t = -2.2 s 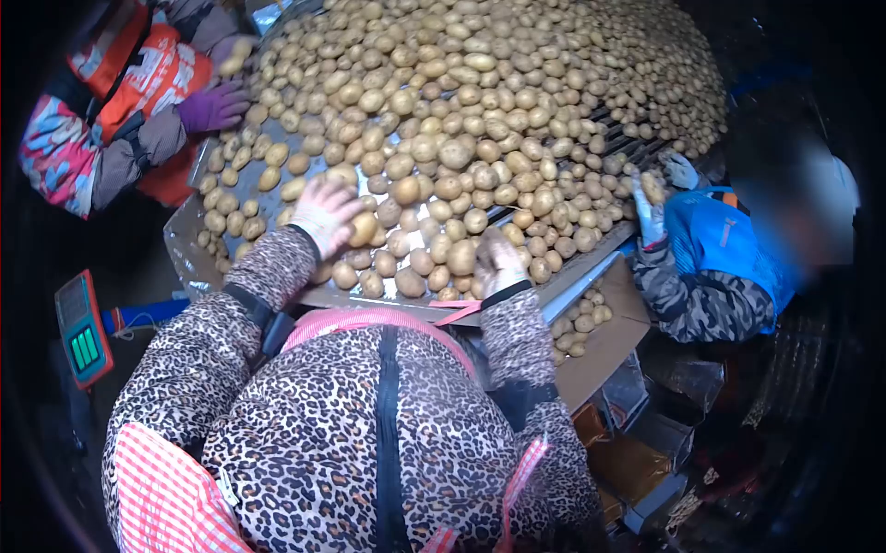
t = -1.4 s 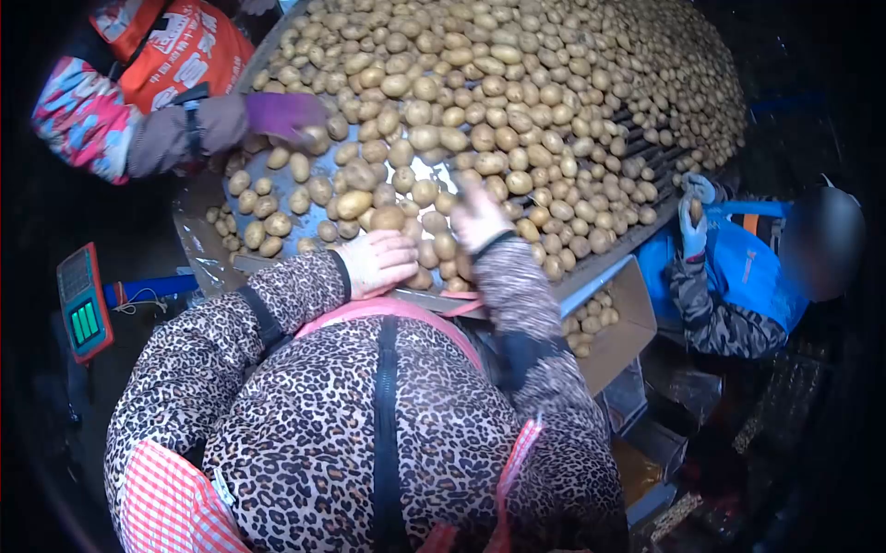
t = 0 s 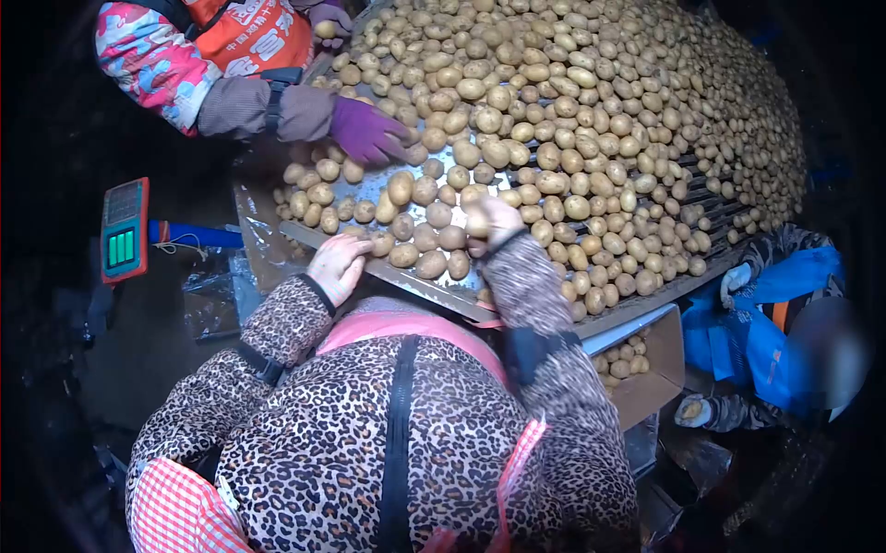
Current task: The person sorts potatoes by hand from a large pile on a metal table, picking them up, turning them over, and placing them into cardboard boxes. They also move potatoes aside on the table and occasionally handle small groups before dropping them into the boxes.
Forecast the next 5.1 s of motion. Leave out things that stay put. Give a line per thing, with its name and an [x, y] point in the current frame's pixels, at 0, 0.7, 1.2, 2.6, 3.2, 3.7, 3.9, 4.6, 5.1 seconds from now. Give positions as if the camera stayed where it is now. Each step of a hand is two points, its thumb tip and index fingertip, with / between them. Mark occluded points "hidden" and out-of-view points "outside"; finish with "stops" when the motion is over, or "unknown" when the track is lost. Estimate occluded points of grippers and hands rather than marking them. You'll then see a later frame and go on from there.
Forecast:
left hand: [359, 263]/[370, 245] [470, 275]/[503, 246] [403, 273]/[423, 244] [377, 280]/[392, 261] [477, 103]/[487, 83] [451, 202]/[475, 169] [433, 218]/[451, 186] [528, 243]/[538, 214] [449, 228]/[457, 217]
right hand: [457, 216]/[453, 216] [636, 378]/[640, 371] [526, 245]/[549, 229] [390, 214]/[392, 174] [464, 255]/[463, 216] [599, 188]/[602, 168] [585, 159]/[590, 158] [556, 214]/[513, 206] [640, 288]/[661, 272]

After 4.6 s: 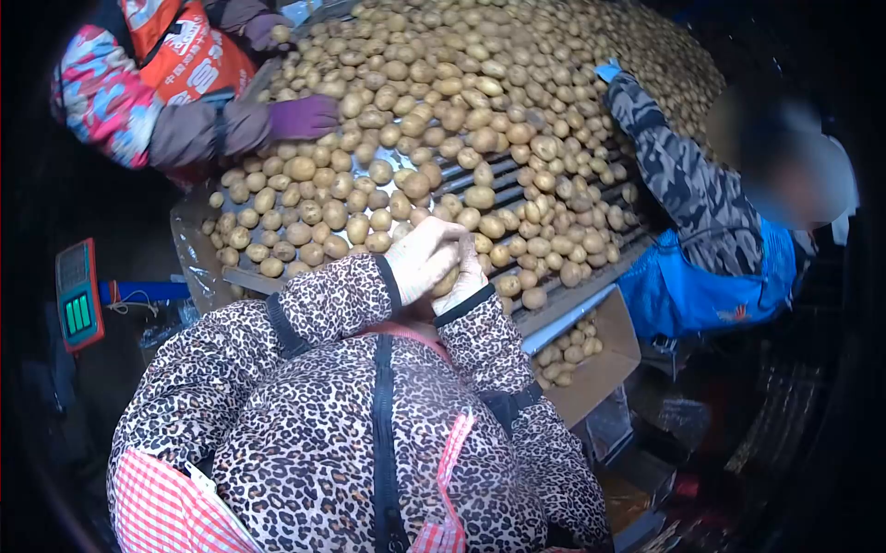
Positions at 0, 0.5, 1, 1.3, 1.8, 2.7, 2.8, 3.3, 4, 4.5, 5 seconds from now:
handful of small potatoes: hidden hidden hidden hidden hidden hidden hidden [572, 265] [544, 344] [556, 391] hidden
left hand: [450, 256]/[457, 228] [379, 253]/[385, 241] [372, 254]/[381, 247] [441, 231]/[447, 227] [535, 203]/[541, 197] [456, 163]/[460, 163] [465, 167]/[467, 166] [475, 187]/[480, 183] [536, 278]/[533, 267] [576, 350]/[578, 331] [362, 318]/[371, 309]
right hand: [472, 226]/[433, 224] [570, 276]/[589, 257] [509, 220]/[508, 217] [547, 207]/[553, 193] [539, 231]/[540, 225] [557, 207]/[577, 193] [539, 220]/[558, 208] [591, 246]/[571, 232] [586, 337]/[563, 328] [595, 379]/[595, 355] [634, 356]/[632, 347]

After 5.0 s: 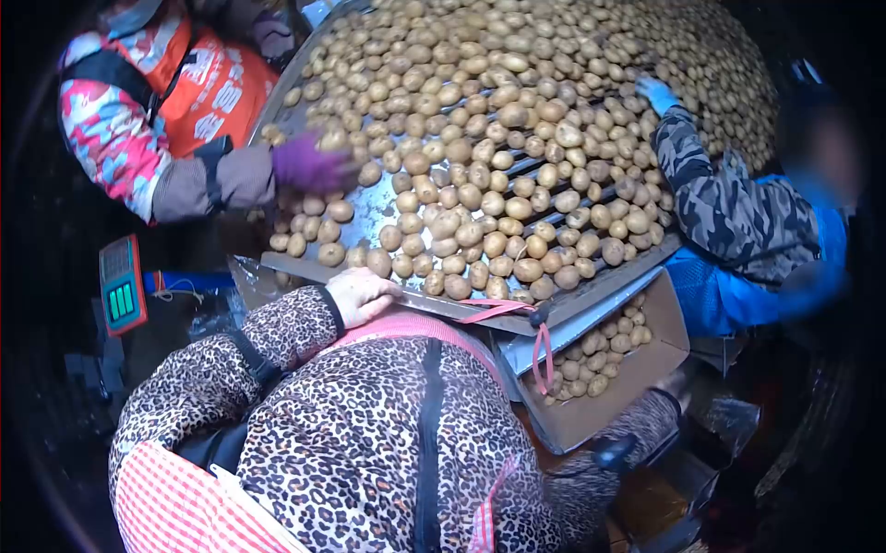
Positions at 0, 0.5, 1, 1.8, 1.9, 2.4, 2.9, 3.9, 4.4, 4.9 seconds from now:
pair of large potatoes: hidden hidden hidden hidden hidden hidden [490, 220] [601, 473] hidden hidden
left hand: [387, 303]/[398, 294] [359, 252]/[360, 214] [346, 279]/[352, 239] [356, 281]/[367, 262] [358, 285]/[369, 266] [352, 269]/[361, 255] [411, 197]/[424, 182] [431, 245]/[461, 221] [465, 314]/[475, 308] [371, 307]/[383, 299]
right hand: [687, 350]/[685, 339] [387, 237]/[378, 197] [423, 267]/[436, 252] [451, 156]/[448, 137] [503, 109]/[521, 83] [559, 115]/[588, 107] [518, 199]/[475, 181] [616, 487]/[618, 463] [629, 405]/[636, 409] [420, 255]/[459, 214]

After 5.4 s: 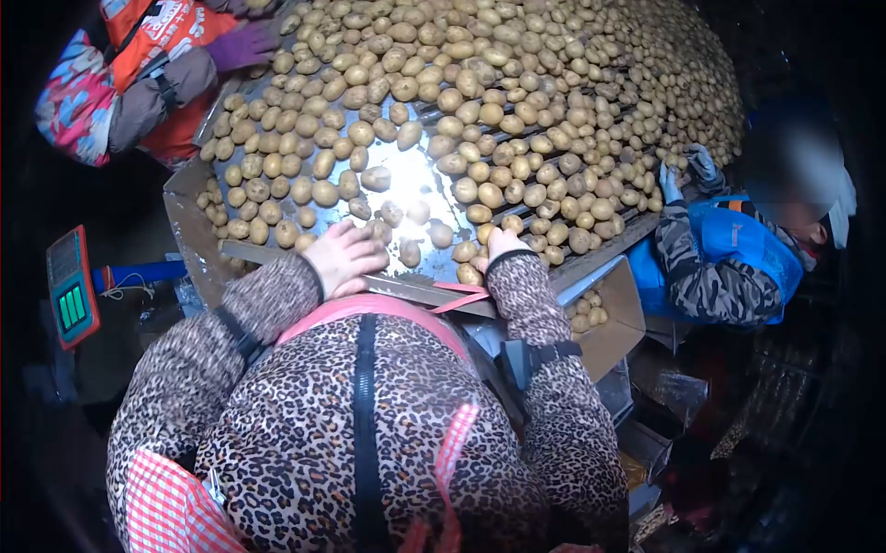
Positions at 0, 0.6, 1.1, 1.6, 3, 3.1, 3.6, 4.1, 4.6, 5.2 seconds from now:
left hand: [361, 280]/[384, 257] [424, 283]/[451, 270] [377, 222]/[396, 191] [366, 237]/[384, 213] [338, 213]/[347, 175] [328, 228]/[337, 192] [424, 256]/[452, 235] [422, 228]/[449, 212] [439, 226]/[471, 205] [420, 234]/[442, 218]
right hand: [480, 266]/[497, 242] [553, 235]/[516, 226] [552, 231]/[566, 214] [448, 208]/[489, 177] [487, 210]/[497, 186] [506, 188]/[522, 178] [531, 236]/[537, 214] [517, 486]/[525, 486] [583, 345]/[589, 336] [554, 243]/[570, 236]

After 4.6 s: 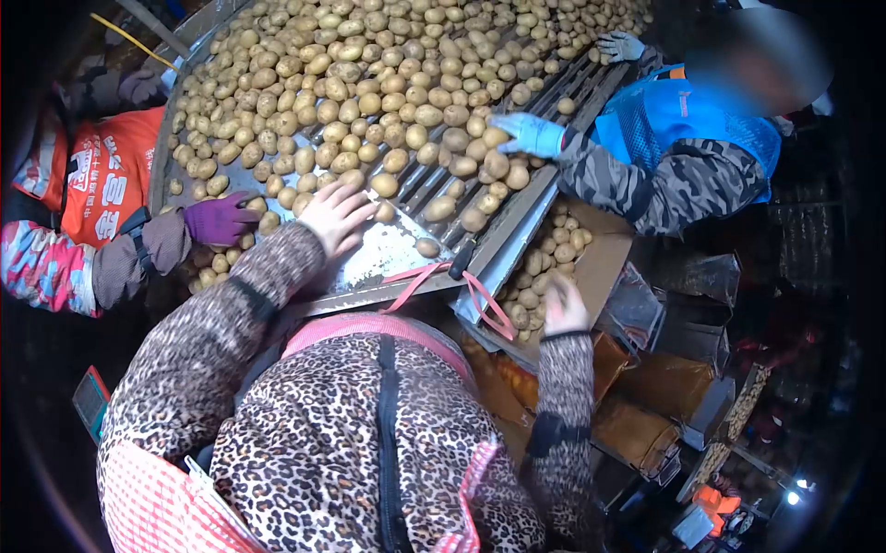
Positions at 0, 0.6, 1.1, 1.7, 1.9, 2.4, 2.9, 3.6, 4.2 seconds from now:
small brownish potato: hidden hidden hidden [363, 211] [312, 251] [328, 275] hidden hidden hidden
pair of small potatoes: hidden hidden hidden hidden hidden hidden [428, 212] [488, 249] [505, 291]
left hand: [358, 238]/[375, 206] [335, 259]/[346, 237] [455, 156]/[451, 152] [363, 212]/[363, 211] [306, 228]/[326, 224] [328, 259]/[337, 249] [305, 185]/[308, 177] [396, 126]/[392, 113] [415, 157]/[419, 136]
right hand: [548, 290]/[555, 277] [486, 195]/[504, 179] [524, 228]/[514, 235] [480, 149]/[485, 120] [417, 139]/[422, 122] [467, 126]/[472, 119] [420, 190]/[408, 200] [519, 233]/[487, 215] [532, 278]/[502, 254]

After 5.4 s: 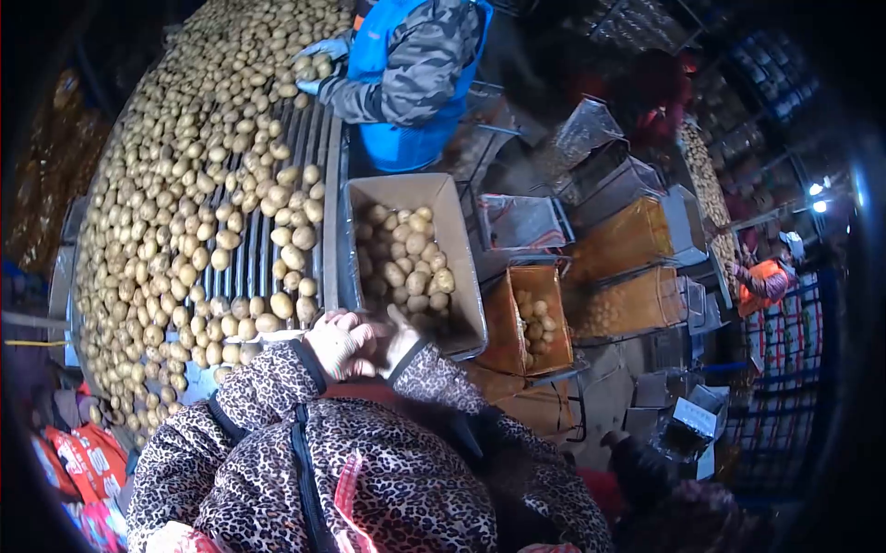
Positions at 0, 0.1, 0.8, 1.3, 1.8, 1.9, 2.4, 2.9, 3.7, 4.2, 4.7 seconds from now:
small oval potato: hidden hidden hidden hidden hidden hidden [191, 387] [205, 395] [227, 424] [228, 452] [238, 454]
left hand: [376, 371]/[379, 322] [376, 375]/[378, 308] [280, 371]/[262, 336] [238, 416]/[217, 391] [220, 438]/[209, 430] [219, 439]/[209, 431] [175, 377]/[190, 365] [193, 385]/[205, 379] [216, 407]/[224, 401] [214, 436]/[221, 426] [224, 437]/[230, 430]
right hand: [396, 316]/[379, 319] [409, 323]/[394, 325] [360, 261]/[355, 259] [279, 327]/[238, 285] [204, 363]/[194, 354] [192, 315]/[187, 303] [174, 337]/[160, 328] [169, 320]/[155, 298] [212, 345]/[191, 321] [205, 387]/[171, 371] [163, 303]/[152, 278]

